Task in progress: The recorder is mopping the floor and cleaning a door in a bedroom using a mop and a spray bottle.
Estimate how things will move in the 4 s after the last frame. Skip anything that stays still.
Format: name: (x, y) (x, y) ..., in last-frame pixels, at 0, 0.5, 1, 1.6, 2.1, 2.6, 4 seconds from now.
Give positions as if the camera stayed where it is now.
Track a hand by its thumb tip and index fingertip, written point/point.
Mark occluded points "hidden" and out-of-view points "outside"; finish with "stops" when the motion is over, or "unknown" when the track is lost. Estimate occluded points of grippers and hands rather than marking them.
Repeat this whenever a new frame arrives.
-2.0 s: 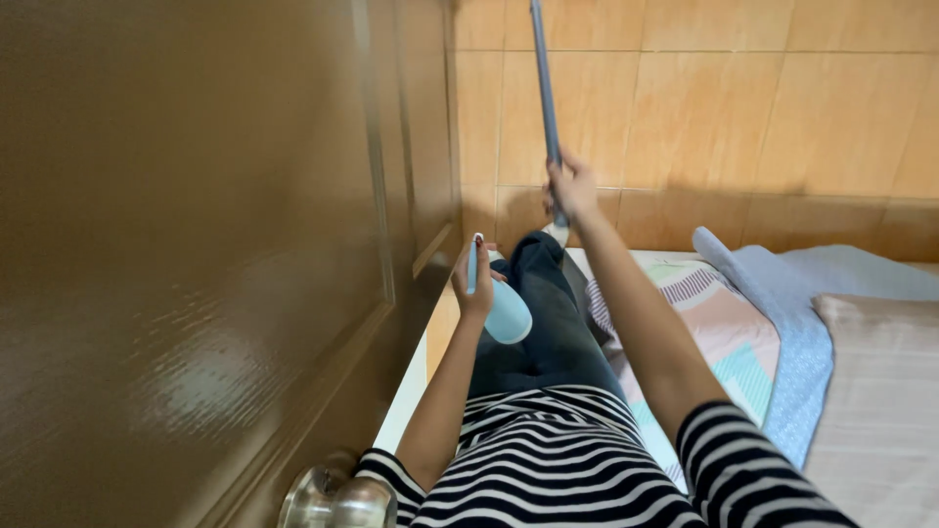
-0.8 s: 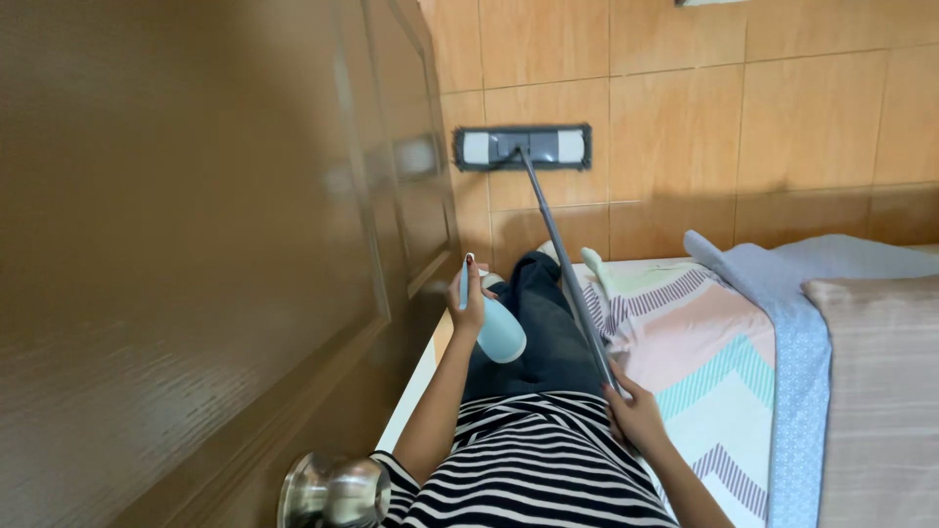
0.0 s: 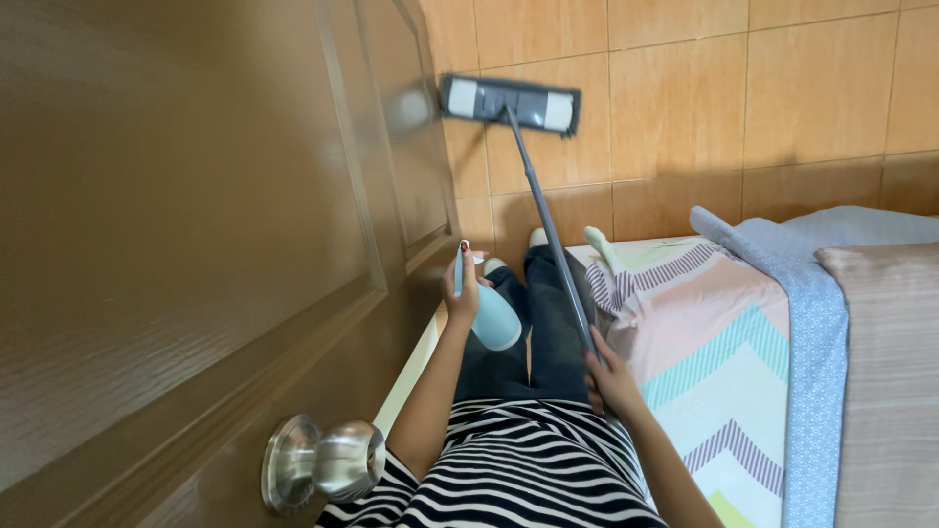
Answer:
gray flat mop: (531, 173) (528, 169) (533, 123) (615, 241) (641, 101) (626, 143) (551, 325)
light blue spray bottle: (490, 312) (495, 314) (502, 339) (509, 339) (505, 334) (510, 353) (471, 409)
left hand: (464, 250)/(481, 257) (457, 257)/(478, 260) (463, 283)/(482, 286) (473, 275)/(494, 280) (473, 270)/(492, 276) (471, 295)/(490, 298) (475, 339)/(488, 343)
right hand: (585, 355)/(592, 329) (575, 335)/(581, 310) (570, 283)/(575, 259) (641, 419)/(638, 395) (625, 221)/(625, 213) (616, 297)/(617, 281) (549, 496)/(564, 465)

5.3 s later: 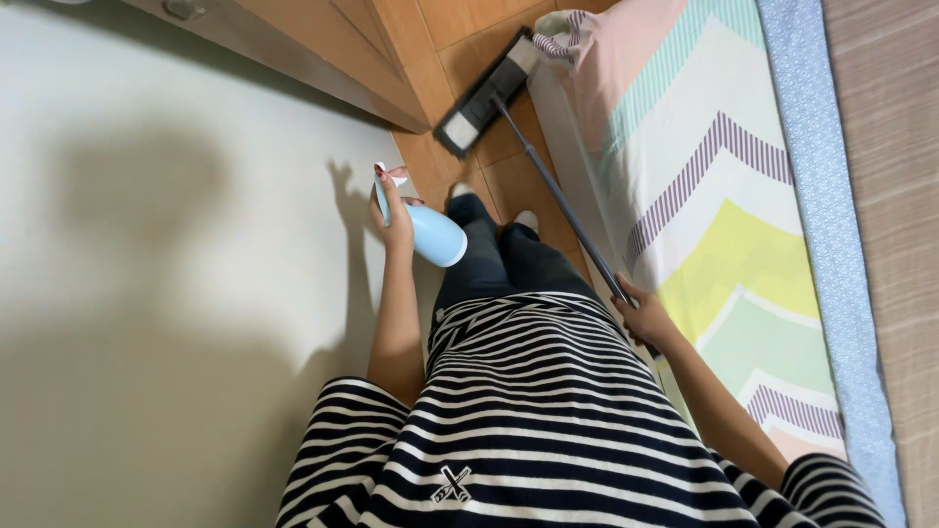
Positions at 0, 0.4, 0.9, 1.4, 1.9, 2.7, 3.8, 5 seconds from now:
gray flat mop: (530, 151) (543, 184) (537, 189) (531, 180) (525, 185) (526, 201) (496, 187) (510, 189)
light blue spray bottle: (428, 230) (398, 204) (397, 188) (432, 149) (437, 147) (434, 235) (430, 236) (432, 251)
brown wooden door: (308, 44) (308, 44) outside outside outside outside stops
left hand: (378, 173)/(393, 168) (361, 127)/(307, 116) (378, 100)/(323, 81) (443, 60)/(397, 22) (469, 59)/(454, 35) (393, 161)/(417, 187) (409, 157)/(429, 182) (394, 178)/(415, 200)
right hand: (613, 299)/(618, 273) (647, 329)/(645, 297) (628, 345)/(626, 312) (627, 324)/(626, 294) (620, 336)/(622, 304) (642, 332)/(639, 301) (590, 326)/(594, 297) (613, 341)/(613, 312)

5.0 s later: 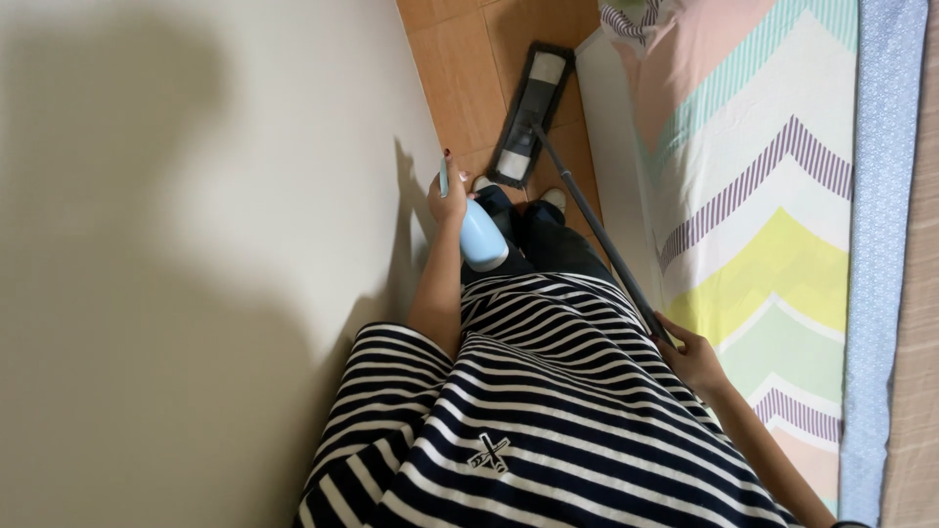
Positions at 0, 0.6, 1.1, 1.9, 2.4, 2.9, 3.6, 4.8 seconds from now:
gray flat mop: (565, 175) outside outside outside outside outside outside outside
light blue spray bottle: (478, 232) (486, 237) (506, 233) (491, 181) (446, 168) (453, 145) (454, 141) (496, 210)
left hand: (448, 152)/(464, 176) (453, 167)/(472, 182) (471, 163)/(488, 174) (452, 101)/(477, 120) (405, 89)/(433, 112) (397, 68)/(432, 92) (399, 52)/(433, 80) (433, 146)/(455, 145)
right hand: (655, 342)/(656, 312) (564, 114)/(566, 95) (600, 159)/(600, 139) (554, 69)/(553, 60) outside (535, 64)/(533, 49) outside (562, 135)/(564, 113)

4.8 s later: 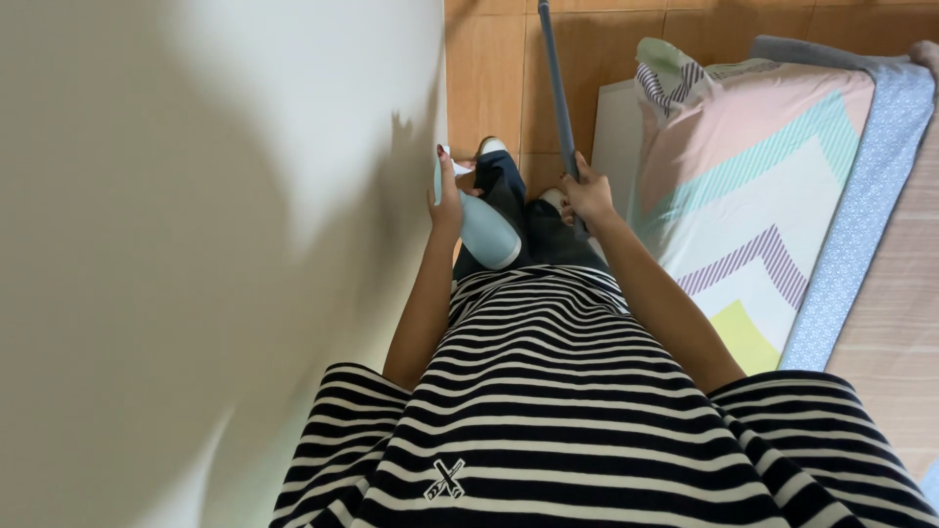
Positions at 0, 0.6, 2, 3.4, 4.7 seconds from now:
gray flat mop: (547, 26) (547, 182) (556, 227) (574, 71) outside
light blue spray bottle: (484, 229) (490, 269) (469, 279) (540, 186) (615, 26)
left hand: (441, 152)/(462, 154) (463, 197)/(480, 203) (448, 206)/(467, 217) (574, 186)/(550, 131) (658, 18)/outside
right hand: (566, 177)/(573, 155) (638, 336)/(641, 308) (619, 390)/(622, 368) (592, 129)/(571, 137) unknown

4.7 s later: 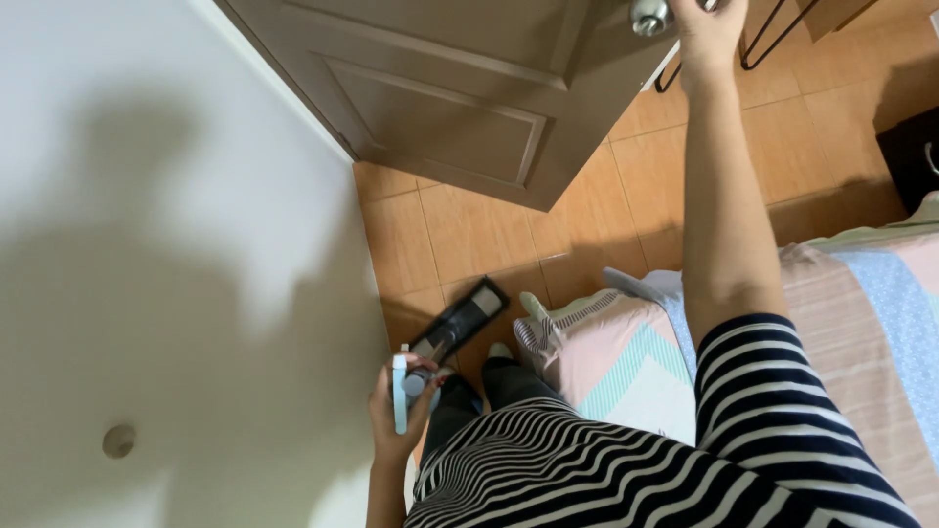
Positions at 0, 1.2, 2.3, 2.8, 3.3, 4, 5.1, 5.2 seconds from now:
gray flat mop: (437, 352) (400, 454) outside outside outside (452, 508) outside outside
light blue spray bottle: (403, 393) (360, 492) outside outside outside outside outside outside
brown wooden door: (462, 81) (424, 241) (129, 364) (165, 411) (236, 448) (236, 448) hidden hidden
left hand: (432, 378)/(417, 360) (400, 490)/(382, 468) outside outside outside outside outside outside
right hand: outside (480, 265)/(535, 247) (212, 471)/(240, 407) (212, 467)/(236, 405) (397, 468)/(409, 439) outside outside outside

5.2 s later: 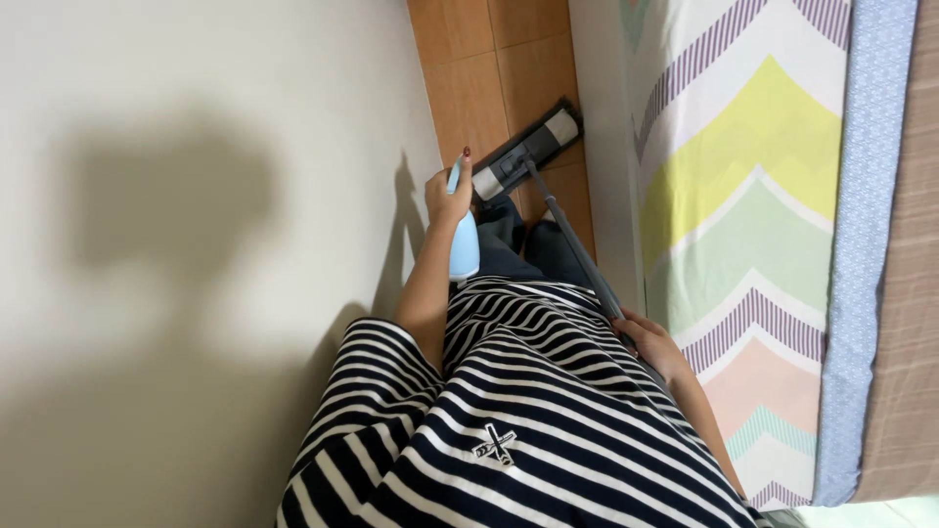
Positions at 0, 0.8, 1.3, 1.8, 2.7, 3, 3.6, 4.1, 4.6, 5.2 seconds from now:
gray flat mop: (550, 201) (561, 227) (551, 240) (544, 247) (545, 250) (552, 253) (537, 191) (543, 50) (543, 68) (561, 213)
light blue spray bottle: (462, 235) (507, 308) (496, 320) (486, 321) (492, 322) (488, 319) (483, 316) (487, 332) (490, 316) (486, 304)
left hand: (471, 157)/(470, 187) (489, 241)/(501, 255) (478, 254)/(487, 262) (470, 257)/(479, 266) (480, 257)/(488, 268) (471, 253)/(481, 261) (463, 257)/(470, 256) (467, 278)/(473, 275) (474, 254)/(484, 258) (468, 241)/(478, 243)
right hand: (619, 323)/(612, 314) (649, 329)/(636, 316) (624, 345)/(614, 332) (609, 352)/(601, 338) (605, 350)/(598, 331) (629, 376)/(634, 348) (598, 317)/(598, 295) (584, 126)/(580, 114) (613, 190)/(609, 182) (646, 348)/(648, 323)

